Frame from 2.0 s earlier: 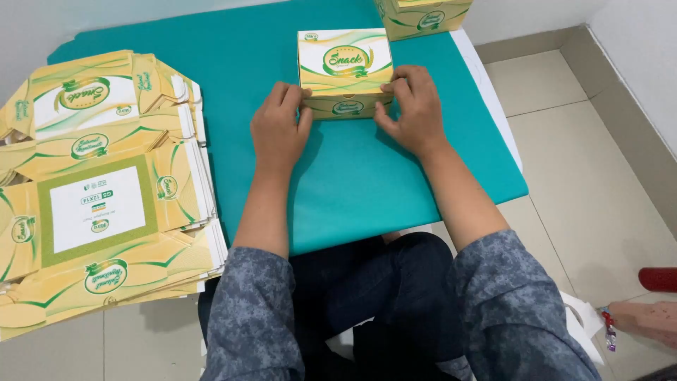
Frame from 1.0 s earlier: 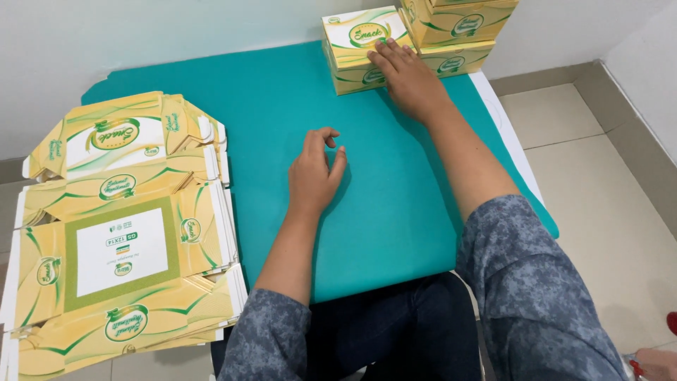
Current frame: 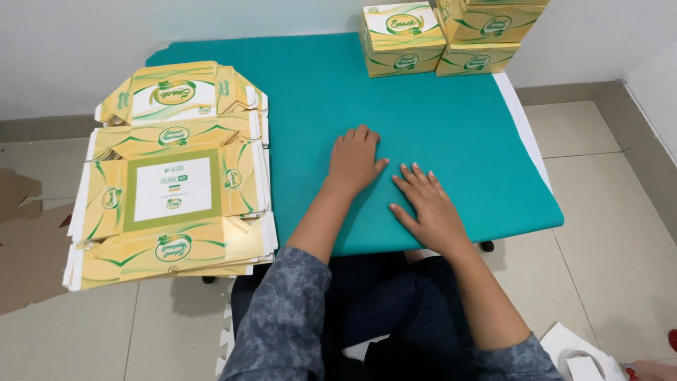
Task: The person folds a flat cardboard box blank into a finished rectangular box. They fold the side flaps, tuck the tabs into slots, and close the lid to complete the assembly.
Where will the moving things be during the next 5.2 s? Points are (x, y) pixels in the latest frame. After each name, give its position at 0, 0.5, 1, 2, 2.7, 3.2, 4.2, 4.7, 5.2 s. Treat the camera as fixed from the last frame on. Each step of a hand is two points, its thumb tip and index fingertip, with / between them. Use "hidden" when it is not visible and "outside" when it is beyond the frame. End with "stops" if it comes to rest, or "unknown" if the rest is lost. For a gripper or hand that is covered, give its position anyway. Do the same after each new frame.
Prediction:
flat cardboard box blank: (173, 161) (173, 161) (170, 163) (70, 87) (403, 194) (364, 134) (378, 130) stops
left hand: (384, 160)/(376, 142) (245, 271)/(246, 218) (208, 248)/(207, 234) (11, 202)/(37, 195) (313, 245)/(299, 227) (334, 217)/(310, 200) (404, 252)/(371, 202) (370, 213)/(361, 180) (357, 220)/(356, 188)
right hand: (389, 207)/(390, 178) (391, 204)/(392, 178) (392, 203)/(392, 179) (391, 205)/(388, 177) (488, 136)/(441, 122) (470, 117)/(463, 102) (377, 212)/(371, 186) (369, 204)/(374, 177) (414, 207)/(426, 185)

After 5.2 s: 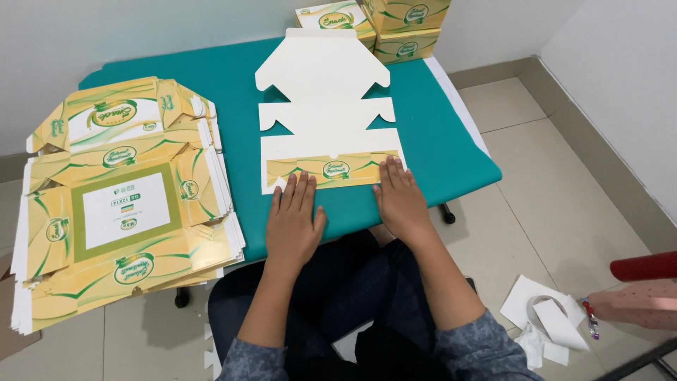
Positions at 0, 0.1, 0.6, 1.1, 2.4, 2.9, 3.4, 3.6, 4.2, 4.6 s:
left hand: (321, 207)/(315, 178) (320, 208)/(315, 178) (315, 206)/(311, 175) (317, 202)/(306, 172) (316, 203)/(311, 176) (316, 204)/(311, 176) (308, 186)/(307, 178) (309, 186)/(306, 179) (311, 190)/(307, 183) (306, 187)/(302, 167)
right hand: (373, 188)/(381, 165) (349, 190)/(353, 168) (381, 171)/(388, 154) (311, 188)/(307, 162) (312, 184)/(308, 167) (312, 185)/(307, 170) (311, 185)/(305, 169) (311, 180)/(304, 167) (304, 168)/(304, 165) (318, 194)/(308, 168)

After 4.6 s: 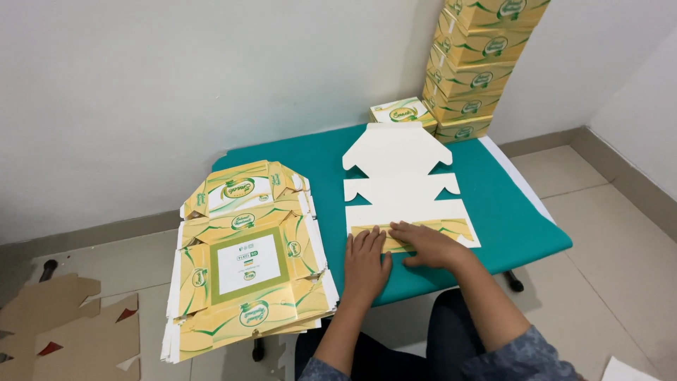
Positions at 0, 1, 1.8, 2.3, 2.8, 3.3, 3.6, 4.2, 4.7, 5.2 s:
flat cardboard box blank: (402, 190) (404, 198) (402, 222) (398, 216) (395, 221) (392, 221) (393, 220) (393, 220) (394, 218) (419, 218)
left hand: (389, 252)/(385, 235) (385, 260)/(387, 242) (390, 251)/(389, 226) (412, 251)/(397, 226) (399, 249)/(393, 231) (394, 254)/(389, 231) (395, 254)/(389, 231) (402, 258)/(395, 235) (389, 260)/(351, 234) (391, 268)/(346, 228)
right hand: (399, 258)/(388, 236) (405, 258)/(401, 242) (427, 237)/(417, 232) (394, 209)/(386, 192) (403, 242)/(400, 224) (403, 263)/(399, 243) (417, 252)/(418, 236) (425, 251)/(424, 235) (444, 238)/(462, 219) (471, 223)/(480, 220)

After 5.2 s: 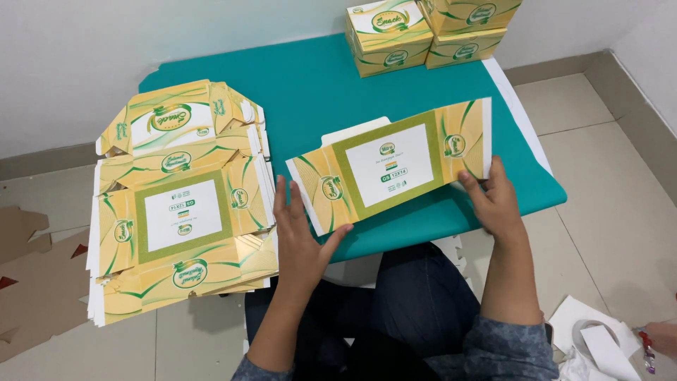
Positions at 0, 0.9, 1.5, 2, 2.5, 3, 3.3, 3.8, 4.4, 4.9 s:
flat cardboard box blank: (389, 164) (363, 136) (368, 135) (368, 136) (369, 131) (442, 125) (416, 142) (405, 145) (393, 145) (390, 142)
left hand: (350, 224)/(292, 177) (343, 187)/(340, 160) (373, 212)/(358, 182) (362, 211)/(359, 182) (361, 209)/(356, 178) (348, 207)/(337, 172) (338, 208)/(336, 171) (329, 215)/(334, 205) (309, 180)/(307, 166) (341, 208)/(326, 193)
right hand: (453, 171)/(465, 167) (416, 135)/(423, 112) (387, 199)/(403, 172) (369, 207)/(373, 183) (421, 110)/(427, 109) (423, 167)/(406, 159) (399, 200)/(378, 191) (391, 211)/(376, 193) (358, 199)/(371, 192) (360, 197)/(374, 193)

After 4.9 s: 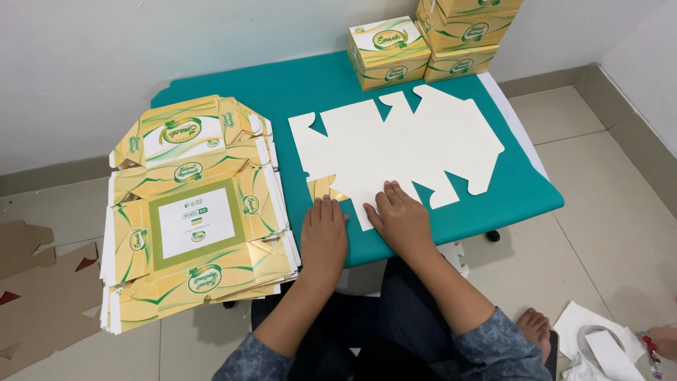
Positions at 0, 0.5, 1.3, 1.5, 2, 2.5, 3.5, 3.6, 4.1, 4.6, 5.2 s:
left hand: (347, 216)/(332, 202) (346, 228)/(335, 203) (371, 246)/(342, 203) (377, 242)/(343, 203) (381, 252)/(338, 201) (387, 236)/(350, 193) (378, 239)/(348, 199) (378, 239)/(347, 199) (376, 236)/(344, 201) (365, 243)/(327, 219) (411, 214)/(401, 181)
right hand: (366, 204)/(379, 201) (344, 214)/(328, 189) (359, 242)/(349, 200) (374, 228)/(364, 201) (368, 221)/(361, 207) (366, 187)/(366, 176) (499, 375)/(504, 369) (497, 350)/(504, 342) (425, 209)/(441, 176) (425, 200)/(445, 171) (417, 213)/(421, 179)

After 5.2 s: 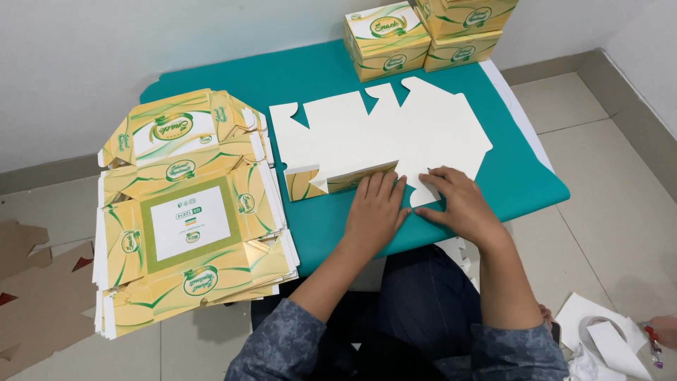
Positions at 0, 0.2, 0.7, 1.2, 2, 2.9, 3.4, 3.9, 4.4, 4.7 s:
left hand: (413, 211)/(402, 177) (415, 210)/(395, 173) (398, 201)/(391, 180) (384, 188)/(383, 178) (388, 190)/(395, 182) (392, 200)/(395, 180) (384, 205)/(409, 173) stops
right hand: (419, 209)/(423, 174) (424, 205)/(423, 182) (429, 185)/(427, 164) (416, 218)/(413, 188) (413, 169)/(406, 143) (442, 193)/(452, 159) (465, 183)/(498, 146) (444, 164)/(457, 152) (457, 167)/(463, 154) (428, 183)/(429, 166)

